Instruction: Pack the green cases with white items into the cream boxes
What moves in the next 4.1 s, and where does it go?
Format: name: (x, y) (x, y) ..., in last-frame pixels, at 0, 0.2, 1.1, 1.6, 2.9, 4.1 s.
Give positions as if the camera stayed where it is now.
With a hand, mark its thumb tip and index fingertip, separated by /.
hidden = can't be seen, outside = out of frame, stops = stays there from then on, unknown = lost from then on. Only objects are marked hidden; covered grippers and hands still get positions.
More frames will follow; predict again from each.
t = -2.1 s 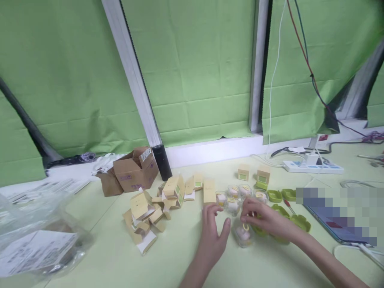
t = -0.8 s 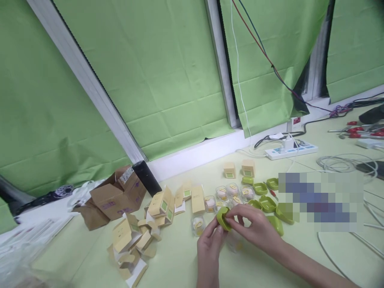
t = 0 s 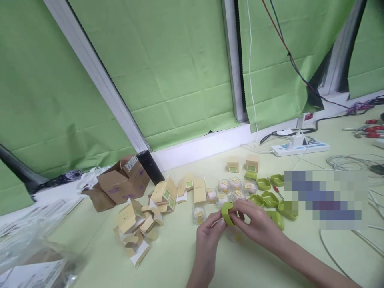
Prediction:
green case: (227, 213) (227, 218) (230, 231) (201, 210) (215, 214) (224, 238)
white rounded item: hidden hidden (242, 230) (228, 211) (234, 207) (230, 235)
small yellow loop: hidden hidden (218, 226) hidden (206, 213) hidden
left hand: (225, 221)/(227, 211) (225, 221)/(225, 218) (222, 227)/(221, 220) (196, 210)/(200, 203) (212, 214)/(212, 205) (225, 226)/(232, 226)
right hand: (231, 215)/(230, 221) (232, 217)/(231, 223) (232, 241)/(217, 216) (231, 201)/(221, 207) (229, 212)/(226, 199) (233, 239)/(216, 229)

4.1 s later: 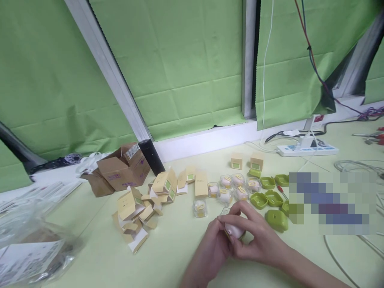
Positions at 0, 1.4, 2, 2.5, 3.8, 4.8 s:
green case: (227, 232) hidden (226, 226) (225, 222) (253, 190) (230, 214)
white rounded item: (234, 230) (234, 230) (235, 224) (235, 230) (243, 187) hidden
cream box: (201, 185) (201, 185) (201, 185) (201, 185) (208, 195) (193, 197)
left hand: (228, 221)/(236, 221) (232, 228)/(240, 223) (226, 218)/(239, 208) (231, 232)/(239, 225) (193, 193)/(209, 196) (186, 198)/(201, 193)
right hand: (236, 234)/(220, 223) (234, 238)/(216, 224) (231, 235)/(234, 225) (233, 235)/(228, 234) (245, 192)/(241, 180) (228, 220)/(220, 207)

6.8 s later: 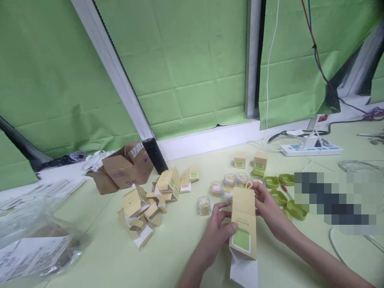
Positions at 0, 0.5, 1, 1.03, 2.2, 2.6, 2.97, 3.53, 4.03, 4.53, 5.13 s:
cream box: (244, 224) (231, 215) (220, 204) (221, 204) (239, 220) (239, 221) (237, 224) (226, 169) (227, 164) stops
clear plastic cover: (204, 206) (204, 206) (204, 206) (204, 206) (204, 206) (204, 206) (204, 206) (202, 207) (225, 221) (219, 210) (211, 208)
white rounded item: (204, 206) (204, 206) (204, 206) (204, 206) (204, 206) (204, 206) (204, 206) (203, 206) (227, 220) hidden hidden
left hand: (237, 226)/(230, 205) (226, 210)/(231, 204) (216, 204)/(221, 196) (217, 204)/(221, 197) (240, 239)/(232, 213) (240, 240)/(230, 209) (230, 233)/(218, 200) (206, 215)/(199, 201) (215, 239)/(233, 206) (217, 224)/(218, 199) (219, 213)/(208, 203)
right hand: (244, 193)/(245, 189) (245, 194)/(235, 194) (237, 227)/(228, 224) (237, 227)/(228, 225) (235, 209)/(232, 209) (231, 209)/(230, 210) (242, 234)/(230, 210) (220, 158)/(220, 154) (224, 205)/(220, 213) unknown

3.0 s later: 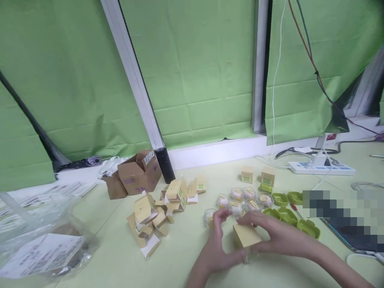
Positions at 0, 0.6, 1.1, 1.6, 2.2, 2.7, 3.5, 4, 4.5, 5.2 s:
cream box: (247, 238) (234, 181) (235, 177) stops
clear plastic cover: (210, 218) (211, 218) (235, 234) (228, 222) (220, 220) stops
white rounded item: (210, 218) (211, 217) (237, 233) hidden hidden (255, 205) (246, 217) (255, 216) (266, 216) (264, 219)
green case: (271, 214) (271, 214) (271, 214) (271, 214) (267, 212) (230, 217) (232, 232) (233, 221) (234, 217) (240, 221)
small yellow loop: hidden hidden hidden hidden hidden (258, 215) hidden hidden (246, 209) hidden
left hand: (241, 247)/(227, 212) (214, 227)/(207, 212) (224, 252)/(242, 220) (227, 236)/(227, 210) (228, 225)/(217, 214) (238, 225)/(230, 211) (246, 230)/(236, 229) (229, 217)/(232, 213) (229, 216)/(236, 213) (236, 221)/(244, 222)
right hand: (253, 248)/(240, 222) (229, 171)/(229, 166) (233, 217)/(230, 225) unknown

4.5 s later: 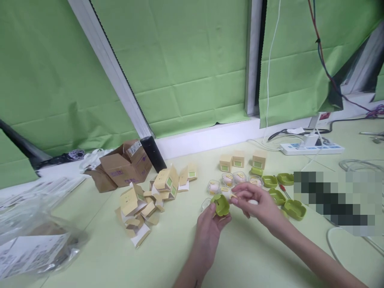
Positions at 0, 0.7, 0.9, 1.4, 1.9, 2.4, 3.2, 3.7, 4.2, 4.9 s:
white rounded item: (253, 203) (250, 206) (249, 208) (248, 210) (247, 223) (243, 217) (231, 206) (231, 217) (229, 221) (221, 221)
green case: (221, 206) (227, 209) (227, 210) (229, 211) (230, 225) (229, 214) (222, 212) (223, 221) (222, 223) (215, 223)
left hand: (215, 205)/(223, 201) (223, 209)/(230, 210) (223, 210)/(231, 213) (227, 213)/(228, 215) (232, 226)/(226, 224) (223, 216)/(221, 207) (216, 204)/(227, 202) (220, 209)/(231, 215) (222, 211)/(233, 218) (227, 221)/(224, 219)
right hand: (232, 199)/(233, 195) (232, 207)/(229, 213) (230, 210)/(228, 216) (232, 208)/(230, 213) (237, 238)/(222, 215) (232, 227)/(225, 202) (229, 217)/(221, 203) (226, 226)/(218, 211) (225, 231)/(213, 214) (225, 228)/(232, 225)

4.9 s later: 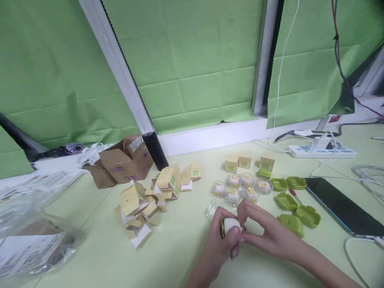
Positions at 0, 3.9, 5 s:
clear plastic cover: (212, 210) (223, 233) hidden
cream box: (168, 178) (168, 178) (234, 226)
left hand: (239, 227)/(234, 224) (227, 231)/(218, 202) (231, 235)/(223, 202)
right hand: (237, 235)/(245, 232) (236, 240)/(222, 230) (237, 194)/(231, 200)

